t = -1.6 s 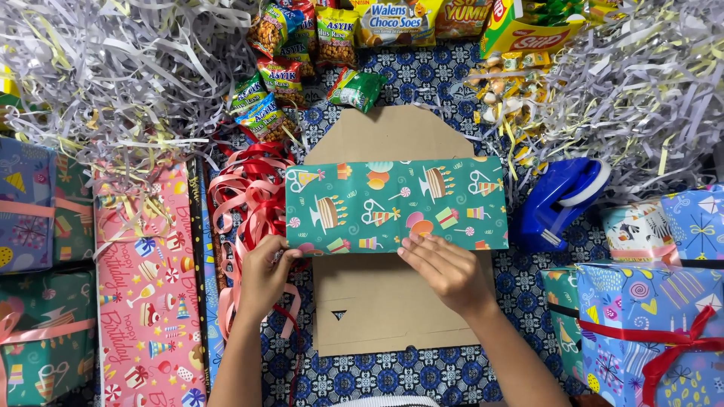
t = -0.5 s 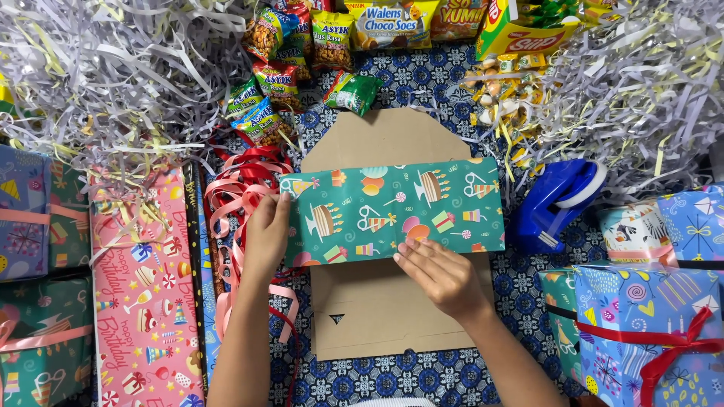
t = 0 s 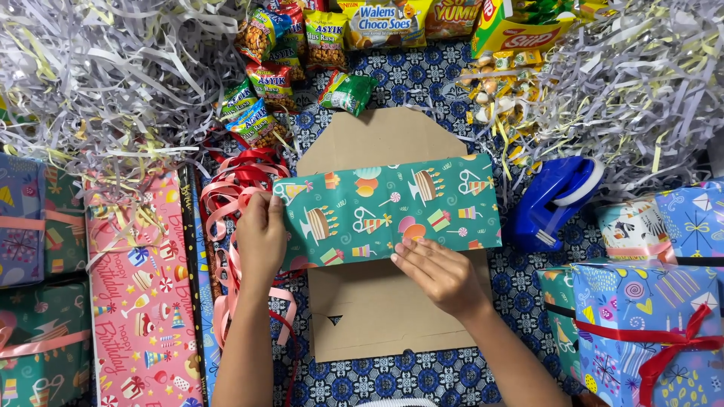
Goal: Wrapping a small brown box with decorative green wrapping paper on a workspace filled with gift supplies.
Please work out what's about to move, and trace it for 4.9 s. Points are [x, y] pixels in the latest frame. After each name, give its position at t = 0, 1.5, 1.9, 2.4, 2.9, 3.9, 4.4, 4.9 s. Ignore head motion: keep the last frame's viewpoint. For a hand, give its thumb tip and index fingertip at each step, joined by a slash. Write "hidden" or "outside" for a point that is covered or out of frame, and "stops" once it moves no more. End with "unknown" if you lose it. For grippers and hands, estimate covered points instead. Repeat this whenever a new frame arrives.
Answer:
box in green birthday wrapping paper: [388, 211] [388, 210] [393, 208] [395, 204] [402, 202] stops
left hand: [275, 199]/[285, 209] [393, 251]/[410, 233] [388, 257]/[402, 248] [346, 247]/[361, 240] [309, 255]/[293, 236] [300, 237]/[298, 237] [390, 253]/[408, 248] [399, 248]/[403, 243]
right hand: [401, 259]/[394, 256] [419, 255]/[413, 255] [424, 252]/[420, 254] [428, 247]/[425, 249] [431, 243]/[428, 246] [428, 243]/[427, 248] [427, 244]/[425, 246] [424, 239]/[421, 241]

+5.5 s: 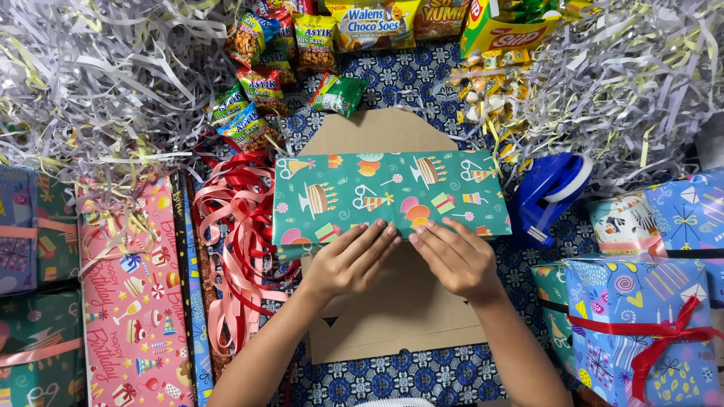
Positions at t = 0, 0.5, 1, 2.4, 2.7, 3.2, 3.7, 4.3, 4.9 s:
left hand: [386, 250]/[397, 242] [381, 247]/[392, 240] [384, 245]/[395, 240] [385, 245]/[396, 238] [391, 242]/[407, 234] [401, 247]/[415, 233] [411, 242]/[426, 237] [415, 240]/[425, 238] [421, 245]/[426, 239]
right hand: [420, 243]/[411, 238] [417, 238]/[412, 239] [541, 225]/[566, 211] [541, 235]/[528, 236] [528, 241]/[517, 240] [492, 246]/[486, 247] [438, 246]/[432, 248] stops

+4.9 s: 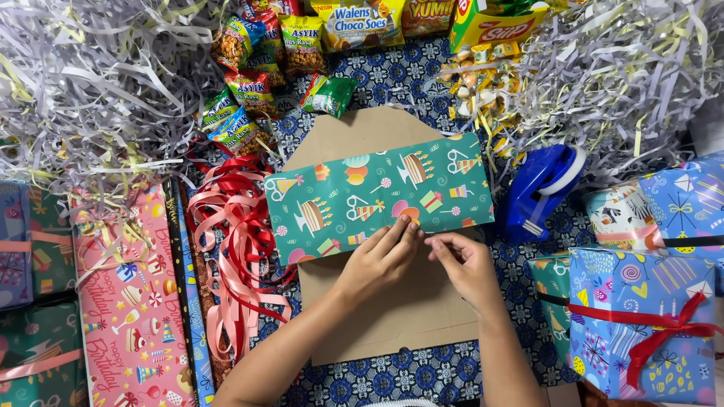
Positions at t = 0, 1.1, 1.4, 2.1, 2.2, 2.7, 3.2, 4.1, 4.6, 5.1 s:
right hand: [433, 242]/[424, 241] [432, 240]/[456, 238] [430, 236]/[456, 236] [428, 230]/[451, 232] [428, 235]/[447, 234] [438, 240]/[438, 242] [431, 236]/[427, 242] [424, 241]/[424, 240] [428, 234]/[422, 238] [440, 228]/[446, 250]

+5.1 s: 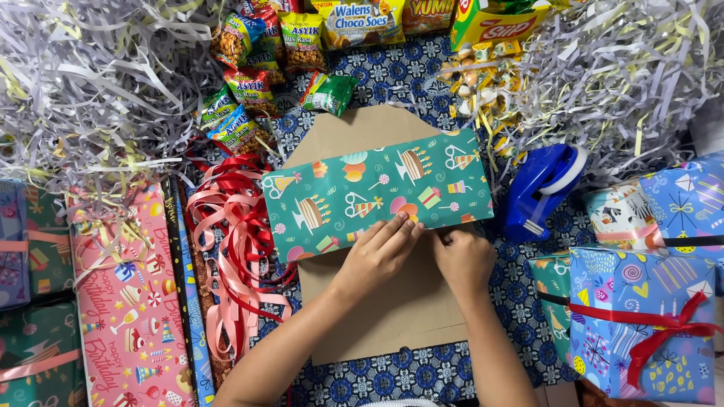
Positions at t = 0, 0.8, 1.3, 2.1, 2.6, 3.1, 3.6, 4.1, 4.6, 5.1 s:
left hand: [414, 236]/[420, 227] [415, 234]/[422, 223] [387, 235]/[396, 231] [383, 231]/[376, 214] [363, 231]/[364, 217] [365, 233]/[373, 220] [361, 230]/[373, 221] [360, 234]/[362, 237] [366, 236]/[368, 240] [365, 236]/[369, 238]
right hand: [440, 228]/[446, 250] [531, 231]/[549, 214] [540, 218]/[558, 206] [528, 239]/[531, 238] [513, 234]/[514, 230] [491, 238]/[491, 234] [392, 251]/[390, 251] [377, 241]/[373, 242] [381, 235]/[376, 239] [378, 233]/[372, 235]

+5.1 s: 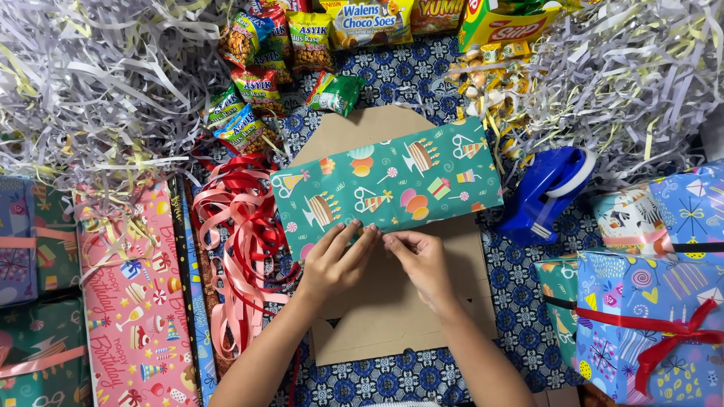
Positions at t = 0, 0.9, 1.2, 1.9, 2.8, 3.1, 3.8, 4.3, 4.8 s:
box in green birthday wrapping paper: [386, 189] [386, 189] [385, 190] [386, 189] [386, 189] [387, 188] [394, 213] stops
left hand: [372, 237]/[376, 239] [376, 230]/[378, 238] [374, 232]/[374, 238] [371, 234]/[374, 235] [376, 233]/[380, 234] [374, 233]/[379, 233] [420, 331]/[430, 293] [366, 223]/[343, 191] [365, 222]/[343, 193]
right hand: [384, 234]/[379, 236] [386, 232]/[381, 234] [387, 232]/[381, 234] [386, 243]/[389, 239] [408, 230]/[411, 242] [404, 238]/[414, 244] [460, 221]/[477, 193] [432, 205]/[445, 177] [400, 323]/[398, 338]

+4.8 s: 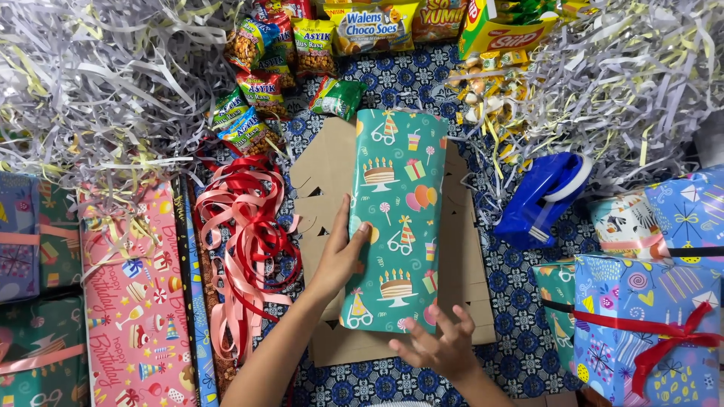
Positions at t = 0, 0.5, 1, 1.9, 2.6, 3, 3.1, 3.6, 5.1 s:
box in green birthday wrapping paper: [395, 220] [397, 225] [399, 224] [400, 221] [399, 243] [398, 251] [392, 262] [399, 289] [392, 297]
left hand: [365, 224]/[344, 196] [367, 229]/[345, 200] [381, 238]/[347, 198] [389, 241]/[346, 198] [349, 194]/[344, 167] [352, 189]/[357, 178] [354, 194]/[359, 189] [361, 204]/[357, 224] [374, 215]/[374, 210]
right hand: [398, 325]/[396, 339] [386, 342]/[401, 365] [371, 326]/[373, 303] outside/[357, 396] [442, 185]/[449, 163] [431, 185]/[434, 161] [429, 188]/[430, 166] [430, 208]/[429, 206] [412, 217]/[412, 226]

